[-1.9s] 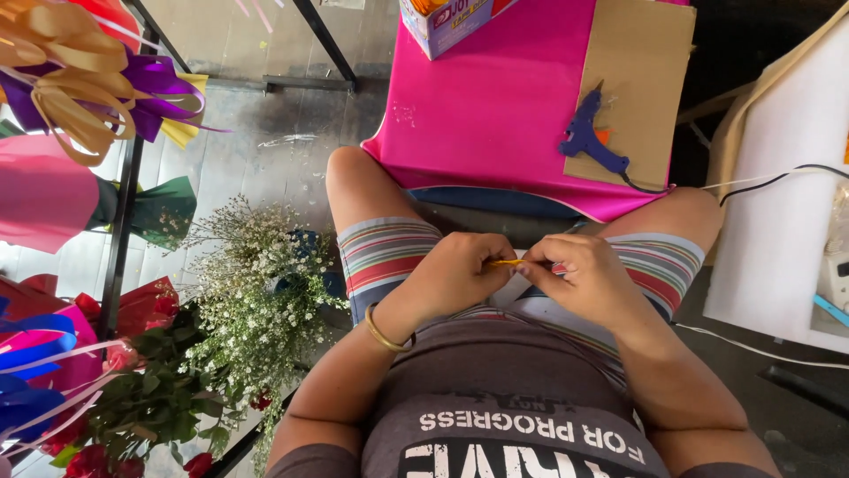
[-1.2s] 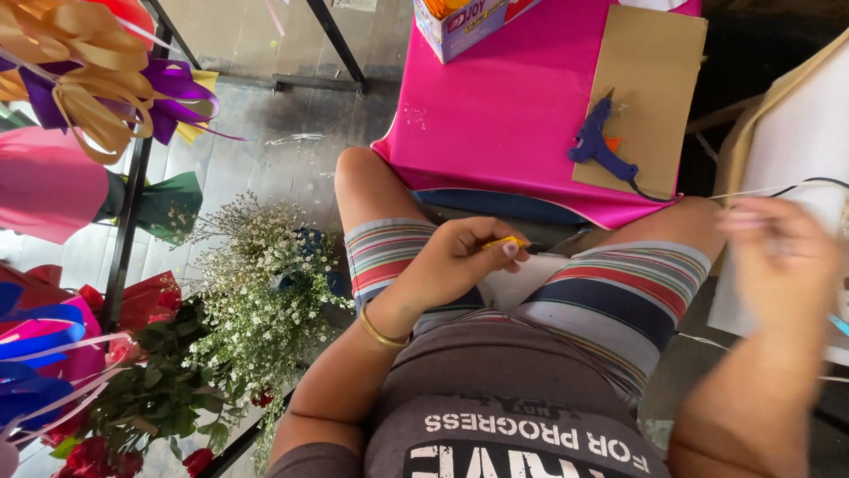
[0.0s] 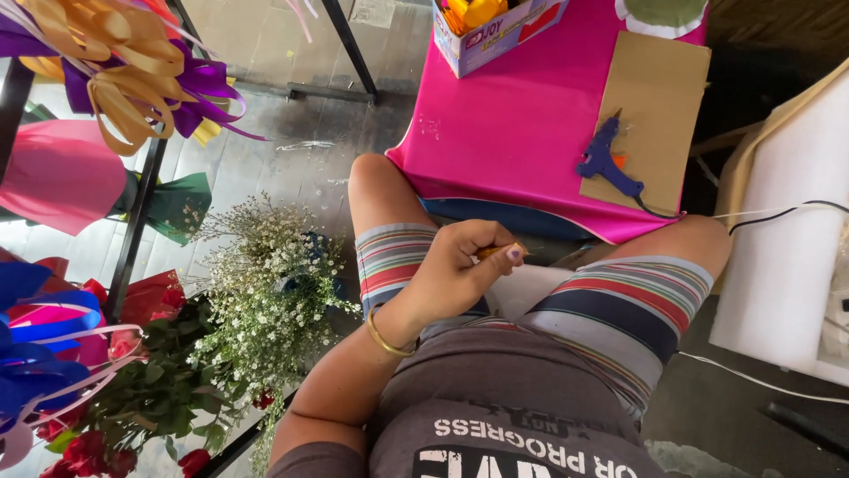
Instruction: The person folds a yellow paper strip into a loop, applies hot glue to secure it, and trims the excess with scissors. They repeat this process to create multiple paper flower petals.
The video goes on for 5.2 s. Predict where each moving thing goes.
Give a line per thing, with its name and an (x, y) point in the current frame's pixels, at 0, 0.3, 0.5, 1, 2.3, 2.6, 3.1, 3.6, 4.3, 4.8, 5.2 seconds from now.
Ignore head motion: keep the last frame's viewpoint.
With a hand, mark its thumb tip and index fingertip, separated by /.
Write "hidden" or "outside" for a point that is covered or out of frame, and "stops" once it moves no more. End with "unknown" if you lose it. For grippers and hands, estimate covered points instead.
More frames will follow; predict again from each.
small folded yellow petal: (499, 250) (521, 233) (535, 249) (534, 269) (513, 246) (496, 232) (499, 239) (515, 244) (523, 241) (543, 156) (548, 80)
scissors with light blue handles: hidden hidden (751, 352) (589, 301) (582, 253) (552, 185) (534, 166) stops
left hand: (519, 246)/(523, 260) (515, 231)/(527, 244) (534, 252)/(537, 256) (542, 272)/(540, 272) (513, 253)/(520, 255) (492, 240)/(506, 232) (498, 251)/(500, 215) (511, 252)/(514, 232) (514, 240)/(518, 231) (470, 210)/(472, 205) (434, 204)/(436, 202)

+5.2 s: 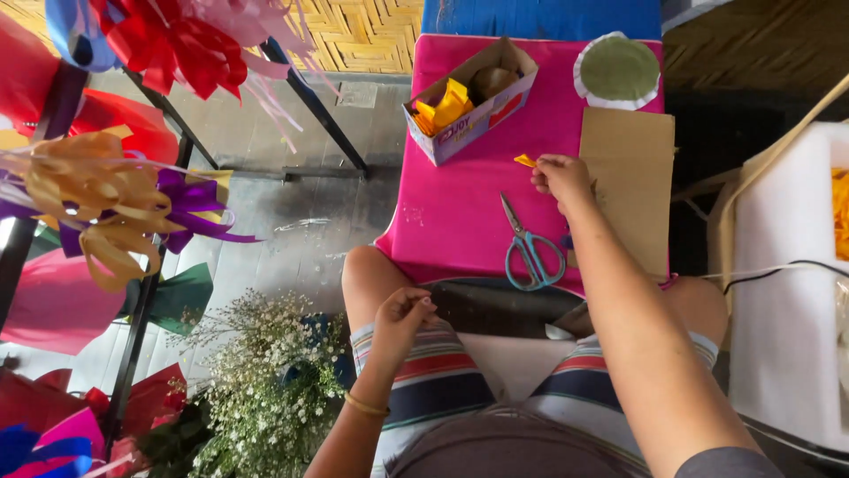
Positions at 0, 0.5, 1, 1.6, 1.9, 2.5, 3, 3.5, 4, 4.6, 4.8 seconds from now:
yellow strip folded into petal: hidden hidden hidden hidden hidden (563, 297) (553, 404) (558, 398) (553, 398) (556, 407) (555, 405)
blue hot glue gun: (581, 245) (583, 225) (634, 205) (637, 215) (632, 216) stops
left hand: (427, 299)/(428, 295) (411, 165)/(406, 160) (430, 114)/(436, 114) (421, 126)/(424, 116) (411, 110)/(410, 112) (543, 288)/(547, 277) (536, 395)/(544, 386) (536, 386)/(539, 384) (517, 388)/(541, 388) (542, 402)/(544, 400) (541, 403)/(542, 399)
right hand: (538, 161)/(540, 157) (589, 262)/(599, 226) (630, 232)/(638, 233) (620, 238)/(646, 220) (635, 247)/(658, 225) (565, 312)/(579, 268) (575, 399)/(552, 401) (612, 381)/(564, 354) (568, 386)/(560, 370) stops

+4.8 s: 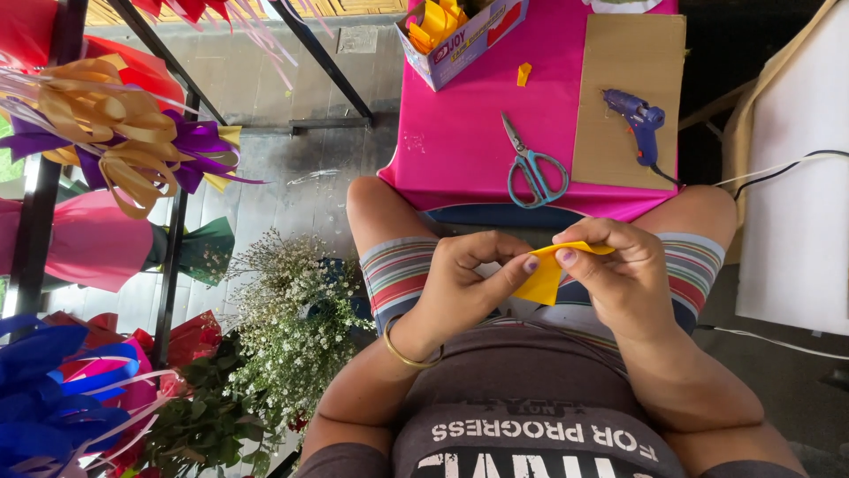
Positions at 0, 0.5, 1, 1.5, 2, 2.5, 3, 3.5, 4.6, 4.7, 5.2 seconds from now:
yellow strip folded into petal: (549, 268) (550, 263) (536, 251) (538, 258) (540, 268) (536, 291) (534, 247) (537, 249) (518, 232) stops
blue hot glue gun: (638, 114) (638, 114) (638, 114) (638, 114) (638, 114) (638, 114) (638, 114) (638, 114) (684, 166) (668, 239) (626, 260)
left hand: (533, 260)/(535, 259) (531, 246)/(537, 241) (526, 246)/(531, 233) (526, 250)/(535, 240) (525, 261)/(531, 255) (519, 287)/(517, 290) (526, 267)/(531, 249) (526, 262)/(528, 251) (506, 241)/(512, 232) (509, 241)/(513, 232) (510, 247)/(517, 239)
right hand: (559, 257)/(556, 243) (543, 250)/(545, 246) (549, 297)/(543, 227) (545, 251)/(549, 242) (549, 261)/(554, 250) (527, 282)/(527, 278) (539, 259)/(543, 267) (539, 258)/(547, 265) (656, 182)/(658, 177) (638, 255)/(653, 222) (601, 276)/(621, 255)

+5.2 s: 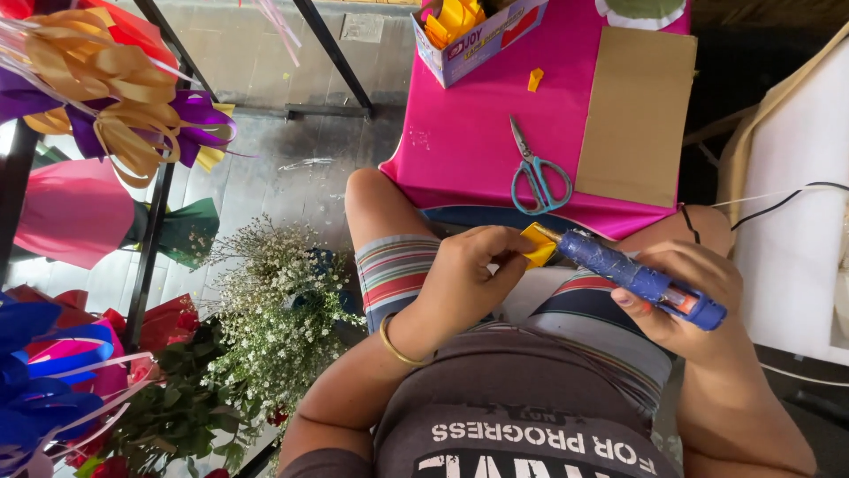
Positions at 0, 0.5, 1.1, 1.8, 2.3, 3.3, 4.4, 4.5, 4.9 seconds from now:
yellow strip folded into petal: (537, 244) (537, 244) (534, 243) (525, 247) (537, 248) (516, 246) (551, 260) (546, 262) (545, 275)
blue hot glue gun: (637, 278) (636, 280) (643, 281) (658, 127) (608, 147) (711, 146) (658, 135) stops
left hand: (523, 256)/(530, 249) (522, 255)/(530, 246) (512, 252)/(521, 246) (515, 255)/(498, 234) (533, 256)/(521, 216) (511, 251)/(499, 216) (546, 265)/(539, 223) (548, 270)/(540, 227) (544, 263)/(548, 254)
right hand: (613, 292)/(632, 273) (615, 291)/(632, 278) (623, 295)/(646, 284) (649, 139)/(654, 146) (631, 157)/(699, 127) (714, 173)/(706, 167) (569, 274)/(575, 233) (556, 257)/(563, 249) (555, 261)/(556, 266)

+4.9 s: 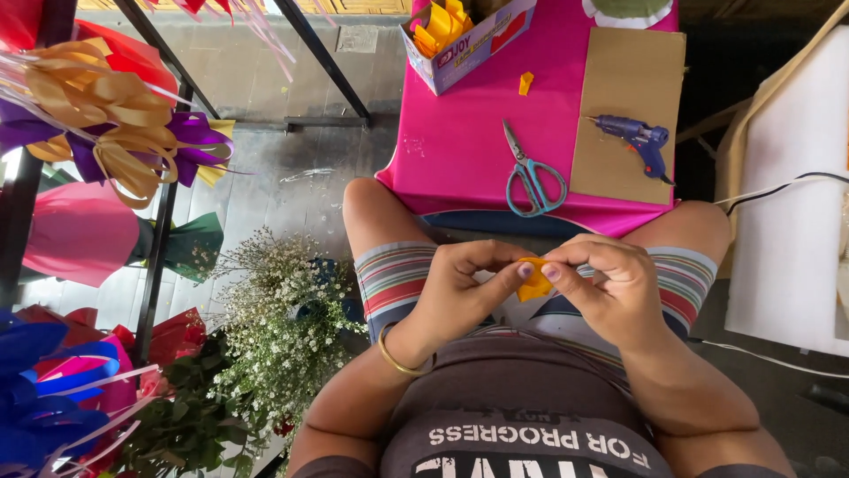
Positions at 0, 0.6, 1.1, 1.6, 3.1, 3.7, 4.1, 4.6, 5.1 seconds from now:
yellow strip folded into petal: (533, 278) (532, 286) (537, 271) (533, 262) (505, 245) (508, 245) (508, 242) (501, 239) (508, 244)
blue hot glue gun: (637, 135) (637, 135) (637, 135) (637, 135) (628, 279) (610, 274) (608, 277) (677, 127) (590, 156)
left hand: (531, 266)/(535, 256) (532, 267)/(534, 259) (527, 315)/(529, 223) (526, 274)/(518, 217) (504, 244)/(514, 240) (511, 244)/(516, 243) (509, 242)/(515, 239) (505, 238)/(501, 231) (510, 245)/(506, 234)
right hand: (543, 264)/(544, 269) (539, 271)/(539, 269) (556, 261)/(558, 261) (574, 286)/(561, 231) (624, 298)/(627, 274) (616, 294)/(629, 275) (615, 298)/(635, 276) (663, 145)/(667, 144) (644, 160)/(663, 146)

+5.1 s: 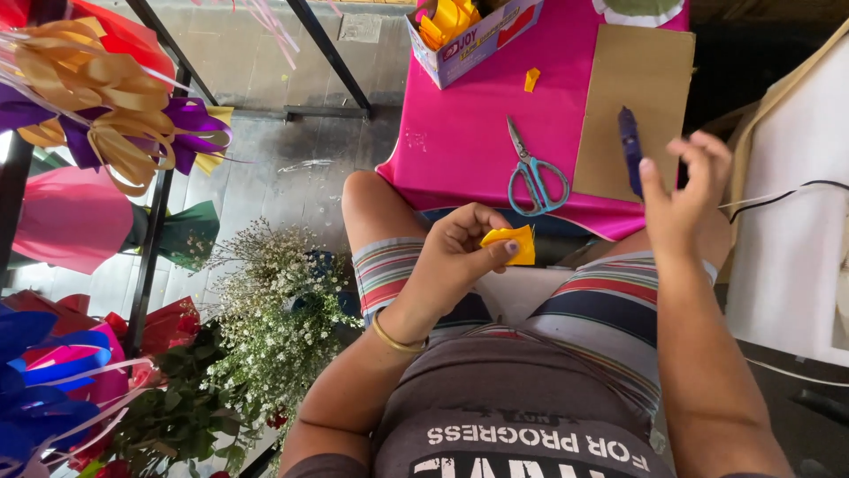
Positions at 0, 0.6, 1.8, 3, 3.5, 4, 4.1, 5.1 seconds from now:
yellow strip folded into petal: (512, 244) (526, 259) (518, 248) (524, 240) (525, 242) (521, 240) (519, 239) (530, 253)
blue hot glue gun: (631, 146) (631, 146) (631, 146) (640, 296) (640, 294) (671, 269) (717, 236) (652, 127)
left hand: (514, 245)/(510, 233) (532, 264)/(528, 244) (524, 257)/(520, 233) (529, 241)/(526, 235) (531, 246)/(525, 242) (525, 243)/(520, 238) (523, 243)/(518, 238) (534, 260)/(531, 249)
right hand: (651, 161)/(670, 148) (543, 280)/(547, 271) (598, 180)/(623, 141) (625, 318)/(643, 283) (628, 318)/(650, 289) (653, 293)/(664, 264) (703, 248)/(702, 218) (641, 181)/(656, 146)

